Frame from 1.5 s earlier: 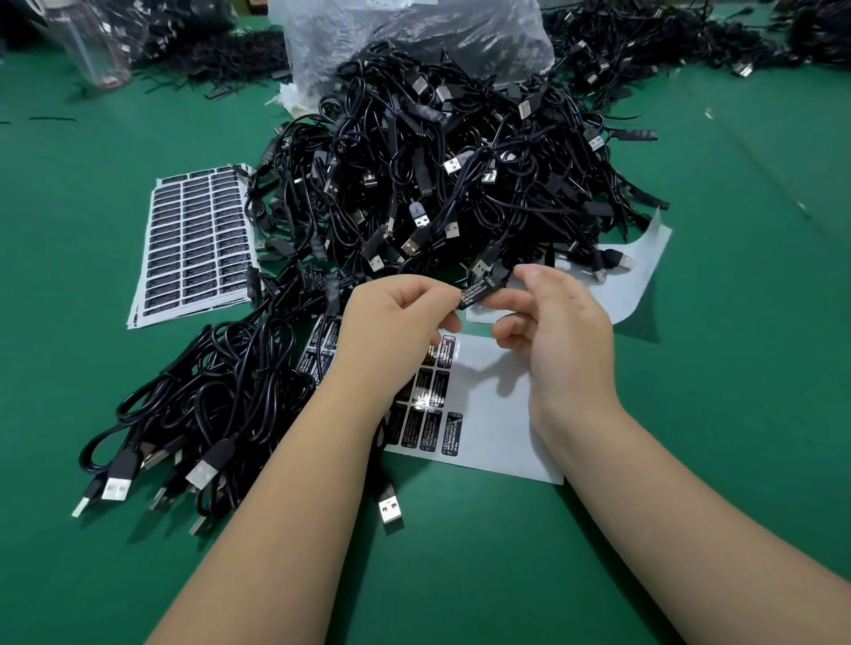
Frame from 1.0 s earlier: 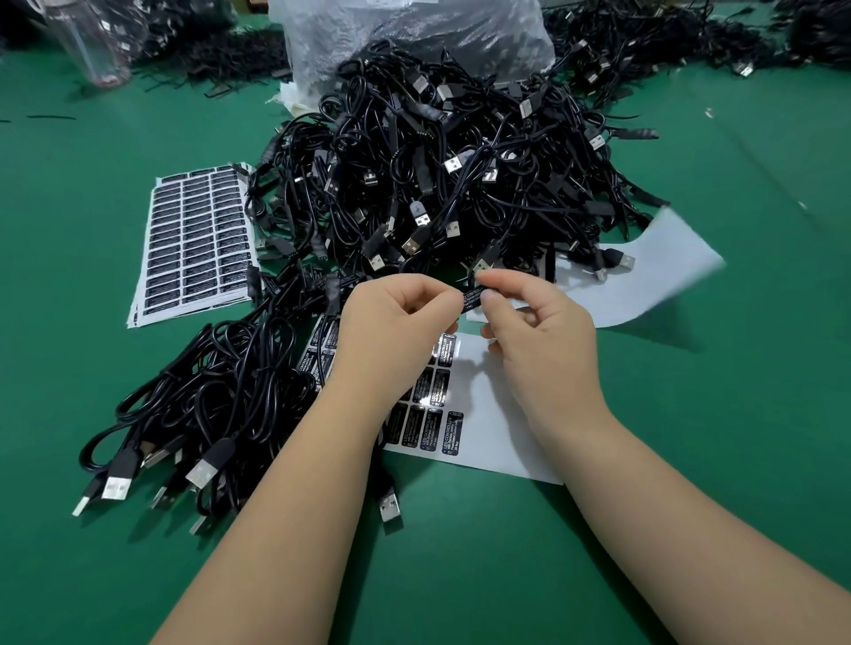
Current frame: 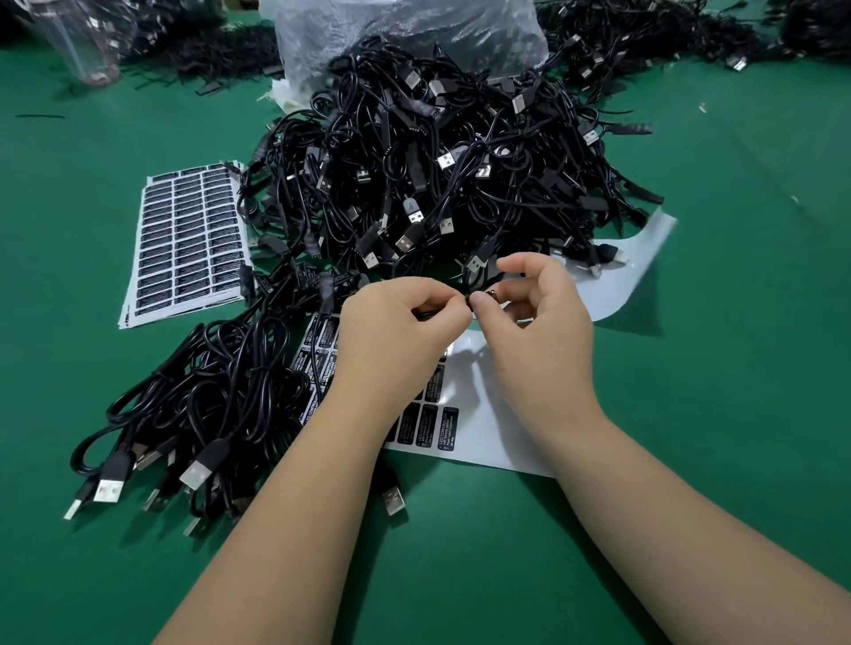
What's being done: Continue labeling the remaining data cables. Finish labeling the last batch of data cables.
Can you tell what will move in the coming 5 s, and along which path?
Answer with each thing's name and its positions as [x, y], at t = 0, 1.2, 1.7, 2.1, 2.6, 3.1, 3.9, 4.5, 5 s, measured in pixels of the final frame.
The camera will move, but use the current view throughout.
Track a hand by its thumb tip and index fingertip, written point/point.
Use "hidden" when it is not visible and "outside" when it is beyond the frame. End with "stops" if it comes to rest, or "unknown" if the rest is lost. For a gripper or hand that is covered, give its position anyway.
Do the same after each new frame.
black USB cable: [383, 465] [381, 446] [380, 447] [379, 450] [378, 452] [376, 458] [377, 456] [303, 418] [290, 445]
left hand: [458, 299]/[476, 308] [450, 280]/[467, 293] [456, 285]/[474, 294] [469, 290]/[476, 284] [473, 304]/[482, 264] [477, 304]/[491, 276] [472, 298]/[483, 275] [332, 232]/[338, 260] [381, 405]/[293, 280]
right hand: [474, 289]/[494, 265] [491, 266]/[483, 267] [488, 273]/[483, 275] [496, 285]/[476, 270] [496, 276]/[488, 267] [468, 283]/[471, 275] [494, 279]/[477, 277] [531, 258]/[490, 280] [498, 287]/[481, 301]

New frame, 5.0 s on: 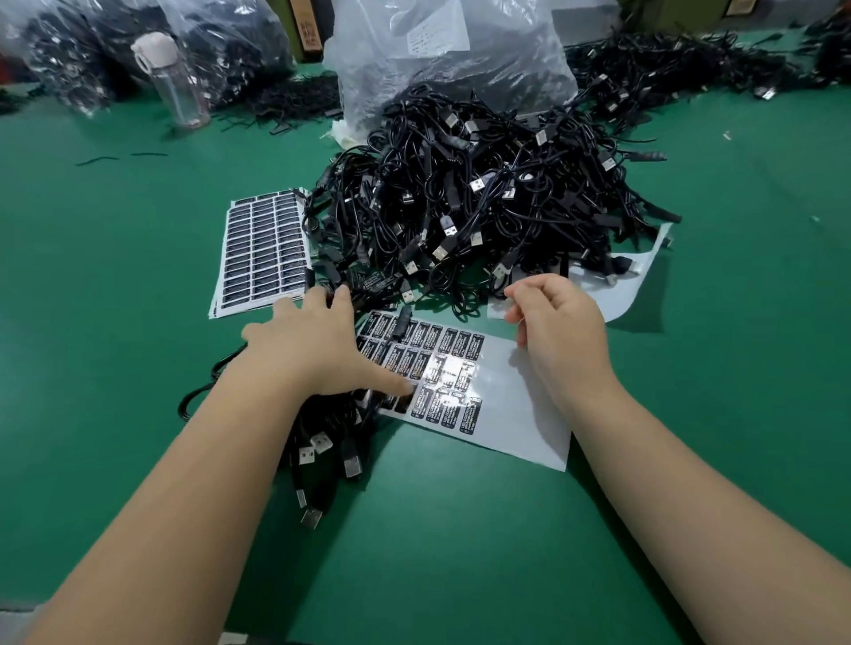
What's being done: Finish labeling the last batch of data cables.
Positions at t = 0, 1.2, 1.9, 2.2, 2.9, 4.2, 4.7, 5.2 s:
black USB cable: hidden hidden hidden hidden [437, 243] [465, 222] [475, 264] [454, 337]
partly used sheet of black labels: [456, 386] [459, 358] [451, 355] [454, 354] [455, 348] [461, 353] stops
small black label sticker: [469, 416] [469, 416] [454, 383] [457, 378] [459, 367] [526, 262] [543, 261] [495, 280]
left hand: [416, 384]/[347, 281] [465, 381]/[459, 322] [457, 380]/[454, 326] [460, 379]/[455, 323] [461, 373]/[457, 320] [472, 229]/[458, 203] [477, 258]/[486, 268] [427, 255]/[450, 279]
right hand: [518, 287]/[503, 298] [451, 374]/[476, 379] [454, 363]/[454, 365] [456, 360]/[463, 363] [453, 359]/[454, 358] [526, 267]/[527, 281] [539, 264]/[538, 280] [497, 282]/[477, 292]

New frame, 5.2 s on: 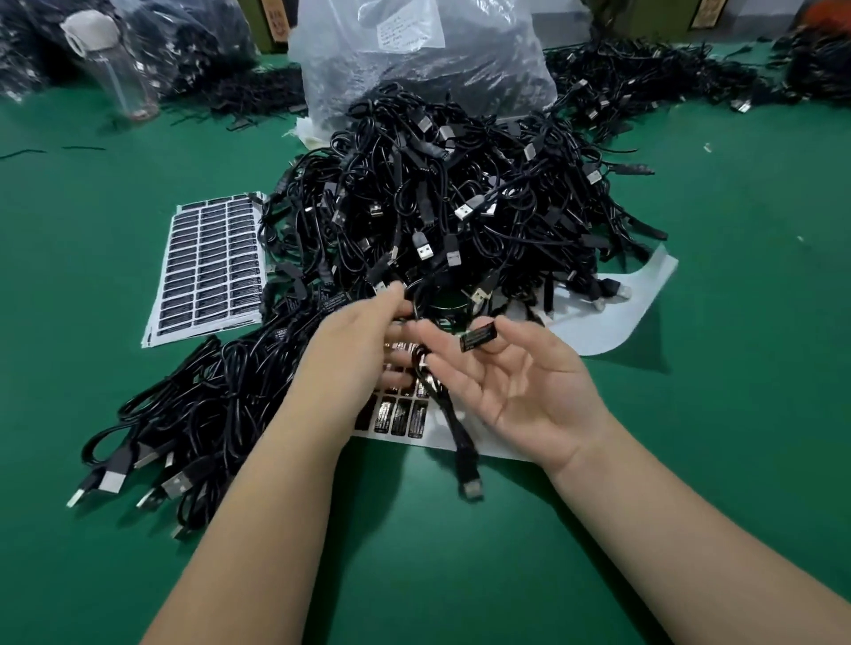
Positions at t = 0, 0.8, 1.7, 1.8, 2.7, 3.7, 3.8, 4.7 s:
black USB cable: [428, 376] [393, 439] [402, 469] [402, 468] [403, 472] [407, 474] stops
small black label sticker: [477, 336] [500, 310] [466, 322] [467, 321] [464, 328] stops
left hand: [397, 282]/[424, 308] [411, 318]/[429, 312] [460, 331]/[454, 309] [460, 332]/[454, 310] [454, 336]/[454, 311] [466, 334]/[465, 316] [466, 335]/[464, 316] [454, 331]/[464, 331]
right hand: [478, 326]/[455, 331] [502, 302]/[509, 320] [482, 312]/[483, 316] [480, 310]/[484, 317] [473, 314]/[477, 318] [479, 316]/[479, 323] stops

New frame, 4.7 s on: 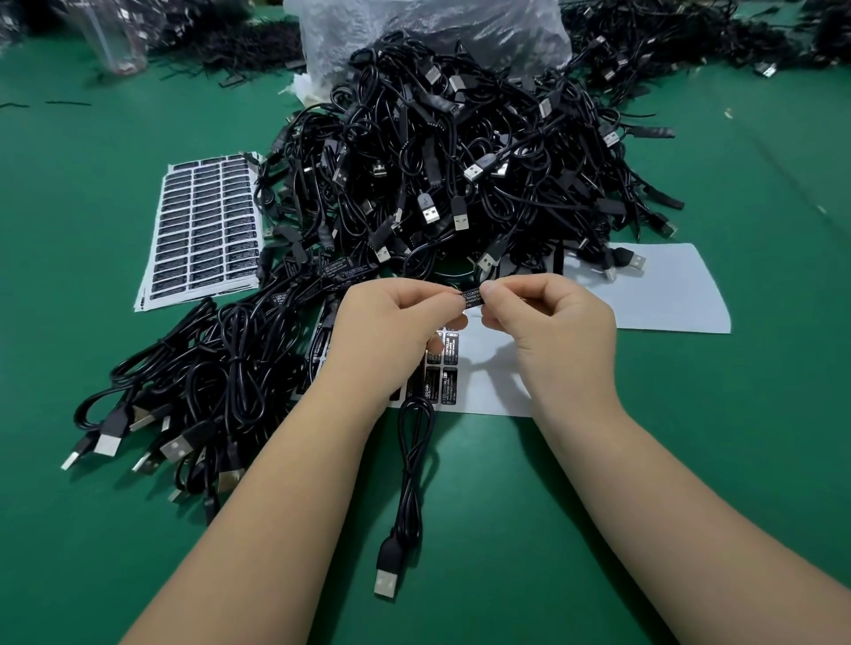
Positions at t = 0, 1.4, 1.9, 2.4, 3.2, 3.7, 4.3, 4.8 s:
black USB cable: [415, 439] [403, 415] [423, 430] [477, 445] [476, 442] [480, 457] [492, 459] [496, 459]
small black label sticker: [472, 297] [469, 276] [474, 284] hidden hidden hidden hidden hidden
left hand: [461, 297]/[471, 297] [451, 288]/[457, 260] [458, 287]/[466, 289] [484, 310]/[494, 286] [486, 309]/[484, 268] [467, 314]/[484, 304] [476, 313]/[496, 299] [478, 316]/[497, 299]
right hand: [485, 286]/[487, 290] [481, 286]/[485, 254] [489, 281]/[484, 258] [489, 277]/[483, 279] [481, 282]/[479, 282] [474, 294]/[474, 296] [482, 284]/[483, 289] [487, 284]/[485, 289]

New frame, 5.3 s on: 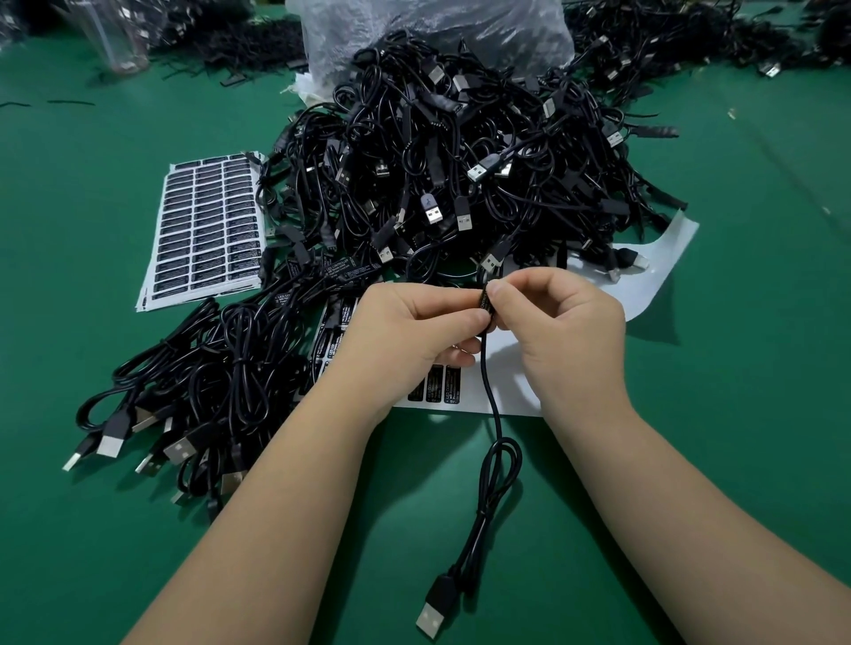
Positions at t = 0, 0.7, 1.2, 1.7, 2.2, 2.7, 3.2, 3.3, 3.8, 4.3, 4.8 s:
black USB cable: [499, 459] [483, 458] [466, 455] [471, 430] [440, 408] [406, 393] [426, 394] [432, 403] [302, 424] [313, 451] hidden
small black label sticker: hidden [488, 296] [490, 297] [492, 298] [489, 287] [473, 282] [512, 289] [521, 290] hidden hidden hidden
left hand: [481, 318]/[504, 301] [475, 310]/[501, 296] [468, 295]/[482, 311] [479, 318]/[485, 297] [460, 294]/[480, 278] [442, 282]/[457, 282] [466, 302]/[498, 298] [482, 308]/[508, 331] [310, 243]/[312, 272] [350, 291]/[290, 250] [506, 244]/[480, 285]
right hand: [492, 285]/[490, 288] [518, 273]/[502, 258] [475, 287]/[464, 274] [506, 278]/[497, 272] [507, 265]/[483, 277] [492, 281]/[474, 268] [495, 272]/[482, 281] [530, 255]/[496, 277] [527, 257]/[488, 273] [516, 261]/[485, 282] [525, 255]/[485, 282]

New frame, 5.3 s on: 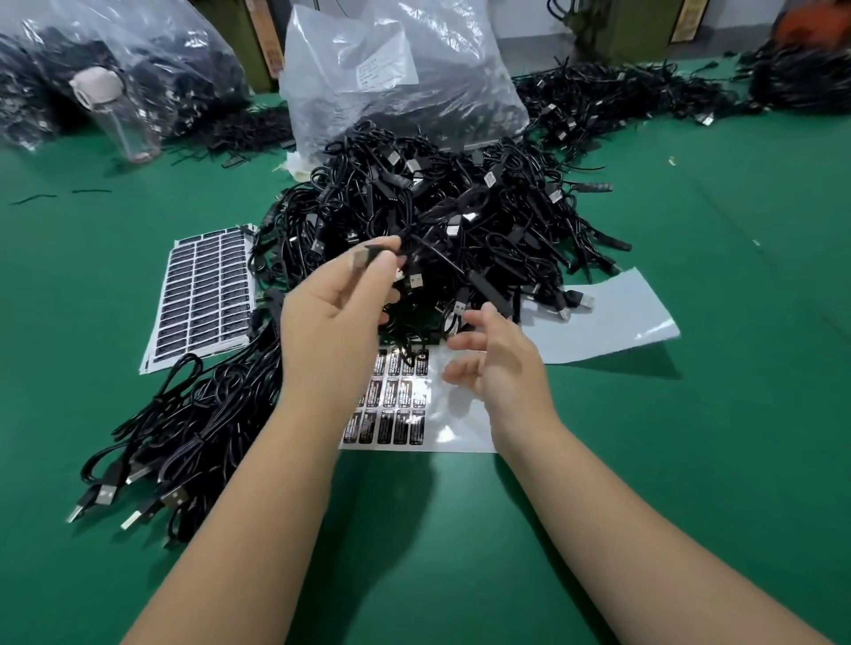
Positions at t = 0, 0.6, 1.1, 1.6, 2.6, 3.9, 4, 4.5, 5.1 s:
black USB cable: [425, 253] [444, 375] [464, 407] [466, 402] [460, 401] [375, 478] [374, 478] [384, 480] [381, 479]
left hand: [385, 259]/[411, 250] [431, 398]/[415, 451] [437, 345]/[441, 351] [429, 302]/[424, 327] [448, 278]/[434, 307] [370, 352]/[371, 382] [370, 352]/[372, 378] [372, 354]/[378, 375] [372, 352]/[381, 373]
right hand: [479, 308]/[455, 320] [445, 315]/[425, 333] [440, 329]/[449, 383] [451, 328]/[462, 383] [436, 335]/[442, 385] [417, 368]/[409, 362] [415, 406]/[410, 380] [418, 416]/[396, 391] [403, 412]/[391, 374]

